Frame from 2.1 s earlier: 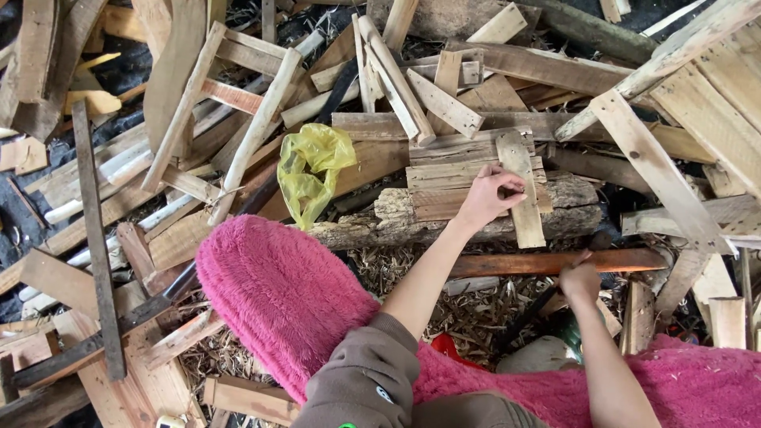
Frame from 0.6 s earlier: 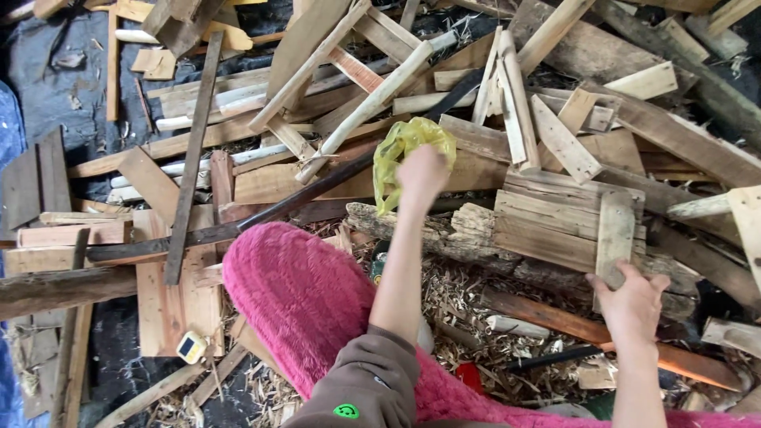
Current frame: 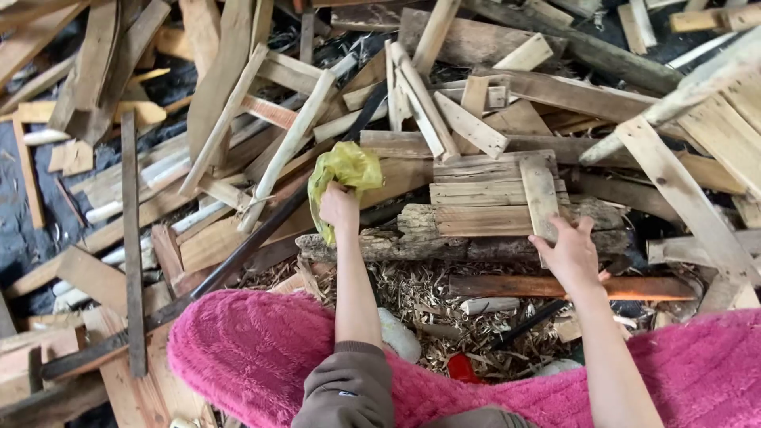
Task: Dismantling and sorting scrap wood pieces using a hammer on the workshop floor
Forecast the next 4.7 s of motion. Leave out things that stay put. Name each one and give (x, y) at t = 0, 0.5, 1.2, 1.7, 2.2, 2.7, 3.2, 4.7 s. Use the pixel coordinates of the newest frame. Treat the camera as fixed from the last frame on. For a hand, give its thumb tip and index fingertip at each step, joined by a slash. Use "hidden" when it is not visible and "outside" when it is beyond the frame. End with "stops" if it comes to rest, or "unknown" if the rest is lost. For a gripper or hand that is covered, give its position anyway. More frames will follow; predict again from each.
left hand: (353, 190)/(347, 192) (356, 188)/(347, 195) (378, 194)/(345, 189) (349, 195)/(344, 187) (351, 196)/(345, 187) (346, 194)/(343, 193) (366, 160)/(364, 148) (549, 212)/(543, 208)
right hand: (529, 239)/(546, 218) (544, 247)/(557, 223) (555, 251)/(566, 223) (552, 249)/(564, 219) (553, 246)/(566, 217) (557, 243)/(568, 221) (566, 244)/(578, 221) (553, 293)/(560, 304)

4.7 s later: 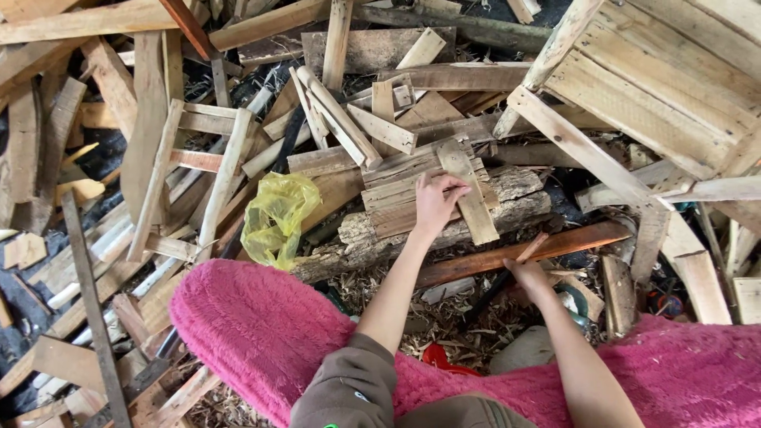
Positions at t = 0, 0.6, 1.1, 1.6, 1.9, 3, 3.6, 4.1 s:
claw hammer with black grip: (509, 273) (535, 273) (575, 272) (505, 264) (498, 261) (505, 265) (510, 259) (512, 266)
left hand: (471, 187)/(466, 185) (474, 192)/(470, 187) (478, 196)/(472, 189) (476, 193)/(467, 195) (482, 191)/(472, 186) (486, 189)/(474, 186) (483, 187)/(471, 183) (487, 202)/(471, 168)
right hand: (506, 261)/(517, 269) (529, 255)/(525, 259) (556, 248)/(551, 233) (488, 247)/(491, 214) (475, 238)/(475, 225) (492, 240)/(490, 211) (485, 238)/(487, 237) (497, 239)/(496, 203)

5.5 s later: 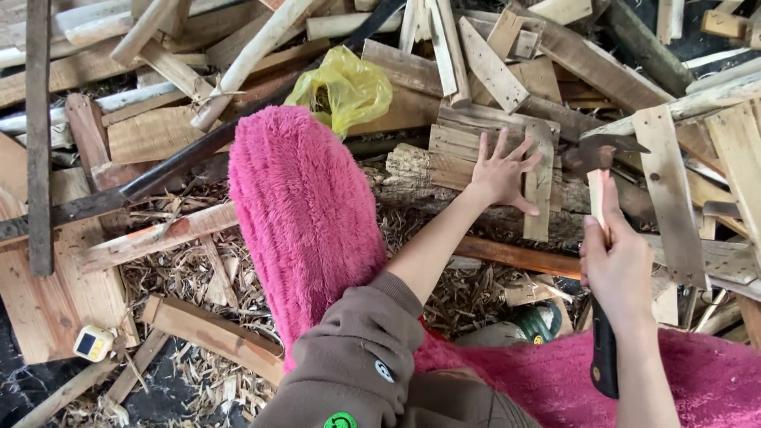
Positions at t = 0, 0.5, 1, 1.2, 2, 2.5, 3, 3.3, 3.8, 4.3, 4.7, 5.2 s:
claw hammer with black grip: (601, 252) (610, 240) (633, 223) (632, 227) (566, 273) (566, 274) (563, 271) (560, 271) (551, 271) (559, 279) (550, 280) (552, 279)
left hand: (535, 217)/(540, 152) (538, 217)/(544, 152) (540, 214)/(547, 150) (539, 217)/(546, 151) (531, 205)/(534, 171) (523, 179)/(518, 172) (522, 192)/(528, 176) (520, 187)/(525, 172) (516, 185)/(518, 176) (512, 192)/(512, 183) stops
right hand: (591, 226)/(607, 181) (584, 210)/(585, 173) (611, 194)/(605, 161) (608, 193)/(604, 173) (558, 237)/(564, 226) (564, 241)/(574, 216) (561, 240)/(572, 212) (557, 240)/(569, 211) (547, 239)/(574, 218) (559, 244)/(580, 210) (544, 252)/(561, 218) (546, 245)/(564, 212)

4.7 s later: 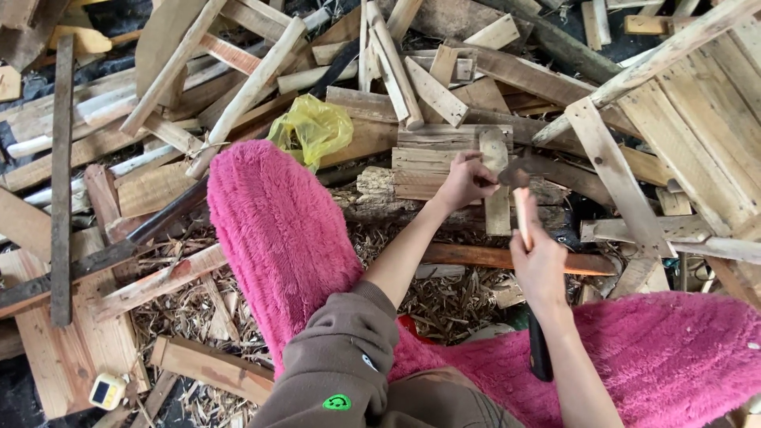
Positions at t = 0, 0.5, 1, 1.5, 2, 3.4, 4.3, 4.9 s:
claw hammer with black grip: (531, 259) (534, 258) (530, 261) (532, 249) (540, 241) (537, 251) (535, 251) (541, 246)
left hand: (495, 191)/(494, 182) (494, 193)/(492, 184) (487, 192)/(491, 176) (499, 204)/(495, 156) (497, 205)/(496, 156) (498, 206)/(495, 151) (494, 209)/(494, 148) (494, 207)/(493, 142)
right hand: (521, 234)/(530, 200) (522, 228)/(531, 194) (519, 232)/(525, 203) (522, 221)/(527, 192) (528, 208)/(521, 219) (519, 218)/(522, 207) (518, 219)/(514, 223) (525, 216)/(533, 187)

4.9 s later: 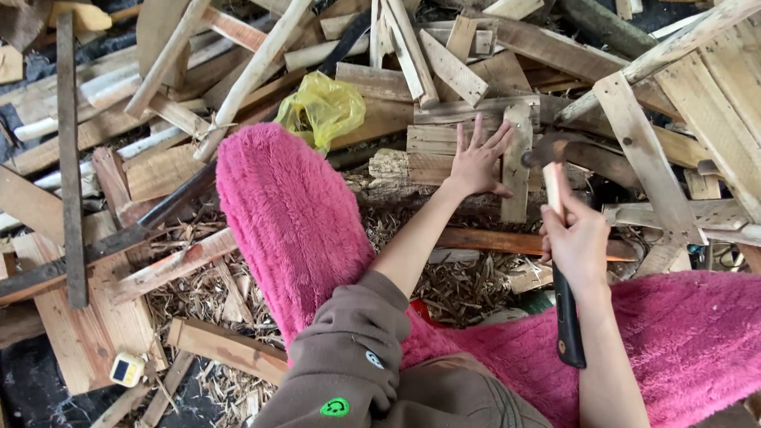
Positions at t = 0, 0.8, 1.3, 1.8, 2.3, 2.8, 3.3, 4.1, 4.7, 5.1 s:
claw hammer with black grip: (561, 240) (587, 249) (577, 242) (591, 252) (551, 249) stops
wooden slat panel with crosspiece: (470, 150) (470, 150) (473, 148) (473, 150) (474, 150) (484, 148) (507, 122) (576, 186) (617, 185) (623, 181)
left hand: (512, 196)/(513, 127) (500, 202)/(503, 128) (415, 117)/(404, 126) (418, 122)/(402, 131) (418, 117)/(403, 128) (427, 119)/(414, 130) (435, 122)/(415, 143) (471, 71)/(517, 72) (596, 207)/(594, 180) (596, 204)/(591, 178)
right hand: (546, 209)/(555, 178) (564, 212)/(582, 181) (556, 218)/(597, 194) (556, 245)/(586, 227) (530, 179)/(541, 182) (526, 175)/(533, 179) (581, 151)/(575, 150) (694, 168)/(689, 160) outside/(755, 167) (720, 165)/(708, 156)

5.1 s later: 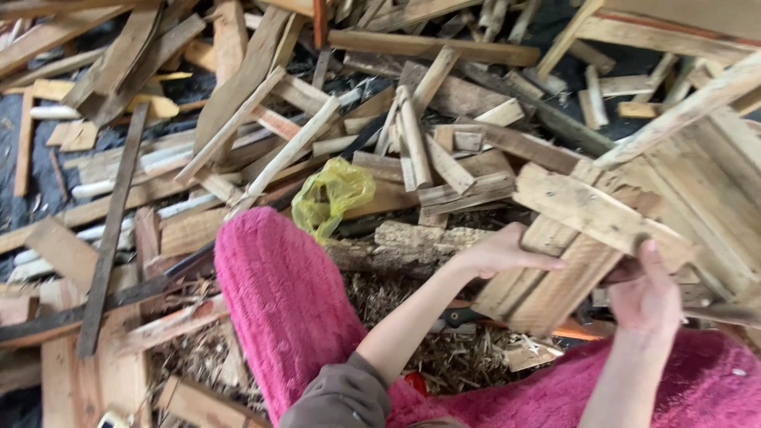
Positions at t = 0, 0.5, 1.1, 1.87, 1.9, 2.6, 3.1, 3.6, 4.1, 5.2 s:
wooden slat panel with crosspiece: (568, 247) (576, 241) (582, 235) (530, 207) (532, 206) (539, 212) (537, 219) (540, 216) (567, 203) (498, 182)
left hand: (556, 269)/(556, 250) (549, 269)/(554, 240) (559, 217)/(581, 206) (525, 197)/(549, 179) (525, 195)/(551, 175) (510, 209)/(544, 176) (506, 211)/(547, 187) (502, 213)/(559, 185) (456, 159)/(419, 122) (493, 189)/(479, 166)
right hand: (654, 241)/(646, 234) (665, 253)/(677, 227) (638, 243)/(613, 195) (590, 269)/(600, 253) (588, 270)/(599, 253) (585, 288)/(603, 258) (591, 264)/(607, 235) (602, 256)/(614, 244) (642, 252)/(637, 234) (550, 246)/(553, 229)

